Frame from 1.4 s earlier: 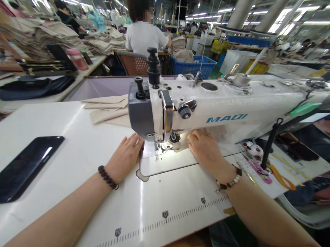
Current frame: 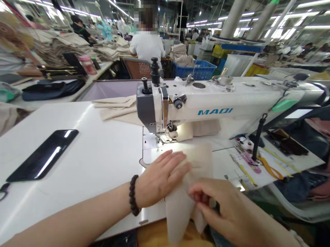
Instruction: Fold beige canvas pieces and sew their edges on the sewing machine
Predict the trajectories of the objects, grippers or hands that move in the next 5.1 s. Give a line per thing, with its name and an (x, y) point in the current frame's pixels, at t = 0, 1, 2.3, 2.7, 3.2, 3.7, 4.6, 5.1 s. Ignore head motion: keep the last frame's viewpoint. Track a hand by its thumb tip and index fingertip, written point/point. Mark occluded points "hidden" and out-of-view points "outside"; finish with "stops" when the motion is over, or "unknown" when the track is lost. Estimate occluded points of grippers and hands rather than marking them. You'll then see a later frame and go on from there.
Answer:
beige canvas piece: (189, 180) (139, 174) (140, 168) (139, 169) (139, 168) (138, 167) (140, 167) (143, 172)
left hand: (176, 173)/(187, 162) (117, 188)/(130, 177) (117, 183)/(123, 175) (116, 184)/(122, 175) (116, 184)/(122, 177) (117, 181)/(121, 176) (117, 182)/(123, 171) (150, 181)/(146, 162)
right hand: (207, 194)/(197, 197) (172, 170)/(174, 177) (171, 168)/(168, 165) (170, 168)/(168, 165) (170, 168)/(167, 165) (171, 165)/(168, 167) (171, 163)/(166, 157) (154, 185)/(149, 166)

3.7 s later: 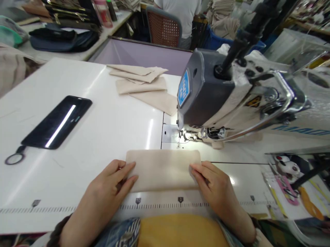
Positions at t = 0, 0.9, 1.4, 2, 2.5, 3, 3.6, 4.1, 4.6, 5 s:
beige canvas piece: (162, 169) (164, 170) (165, 170) (163, 170) (169, 139) (172, 134) (171, 134) (170, 128) (169, 120) (167, 115)
left hand: (134, 174)/(137, 165) (134, 174)/(140, 161) (168, 179)/(165, 156) (144, 182)/(145, 161) (172, 141)/(173, 135) (177, 145)/(176, 137) (176, 144)/(177, 135) (178, 158)/(175, 161) unknown
right hand: (196, 171)/(189, 169) (195, 168)/(189, 158) (170, 182)/(167, 162) (170, 183)/(172, 163) (183, 164)/(178, 154) (186, 156)/(182, 149) (185, 155)/(182, 149) (185, 162)/(183, 156) (185, 150)/(183, 144) (185, 150)/(183, 143)

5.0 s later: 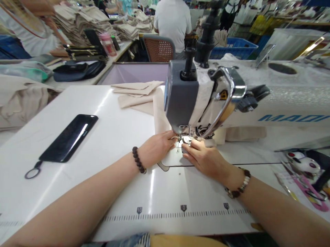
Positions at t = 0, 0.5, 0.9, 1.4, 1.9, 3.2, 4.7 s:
beige canvas piece: (164, 121) (148, 134) (145, 157) (147, 157) (147, 144) hidden (165, 148)
left hand: (177, 144)/(178, 143) (178, 152)/(174, 148) (183, 162)/(176, 156) (177, 170)/(176, 171) (175, 156)/(179, 157) unknown
right hand: (184, 154)/(183, 147) (185, 154)/(183, 148) (192, 150)/(182, 147) (189, 167)/(189, 170) (190, 155)/(183, 154) (193, 152)/(183, 147) (190, 165)/(184, 165)

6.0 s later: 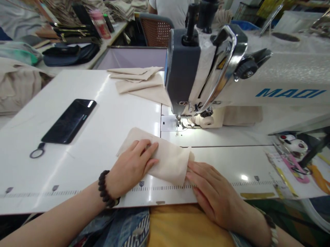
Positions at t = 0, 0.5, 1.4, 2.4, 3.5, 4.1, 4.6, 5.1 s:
beige canvas piece: (156, 156) (157, 157) (157, 156) (157, 157) (156, 155) (164, 136) (167, 127) (168, 124)
left hand: (157, 159)/(157, 145) (158, 158)/(159, 143) (158, 158)/(160, 142) (159, 156)/(160, 141) (171, 160)/(171, 144) (175, 150)/(176, 133) (175, 139)/(176, 129) (175, 138)/(177, 127)
right hand: (198, 187)/(185, 175) (196, 179)/(187, 164) (194, 183)/(188, 179) (189, 182)/(183, 169) (196, 172)/(186, 164) (188, 162)/(182, 160) (183, 144)/(180, 140) (181, 141)/(178, 135)

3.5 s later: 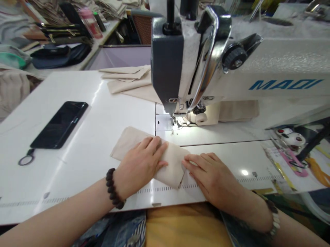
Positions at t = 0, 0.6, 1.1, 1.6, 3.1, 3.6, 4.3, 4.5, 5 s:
beige canvas piece: (151, 156) (159, 135) (161, 126) (163, 123) (159, 111) (158, 109) (141, 140) (140, 141) (141, 132)
left hand: (167, 160)/(167, 144) (171, 150)/(172, 133) (170, 139)/(171, 128) (171, 137)/(172, 126) (171, 132)/(171, 132) (170, 131)/(171, 124) (171, 151)/(169, 149) (170, 152)/(170, 154) (168, 142)/(172, 145)
right hand: (193, 172)/(182, 164) (184, 161)/(177, 160) (179, 144)/(176, 139) (177, 140)/(173, 134) (178, 136)/(174, 129) (179, 136)/(175, 130) (179, 143)/(177, 141) (179, 152)/(179, 149) (178, 143)/(177, 140)

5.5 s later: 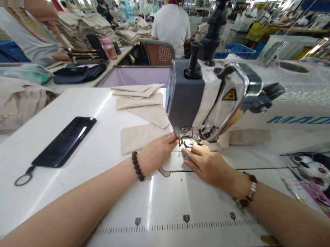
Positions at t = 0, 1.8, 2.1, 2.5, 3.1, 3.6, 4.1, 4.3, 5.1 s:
beige canvas piece: (147, 139) (150, 117) stops
beige canvas piece: (249, 137) (249, 137) (249, 137) (249, 138) (253, 150) (232, 203) (235, 217) (221, 214) (178, 176)
left hand: (175, 147)/(179, 147) (163, 137)/(168, 131) (164, 137)/(168, 131) (162, 136)/(168, 131) (162, 137)/(167, 131) (163, 137)/(168, 131) (176, 190)/(191, 176) (181, 232)/(202, 208) (146, 181)/(144, 190)

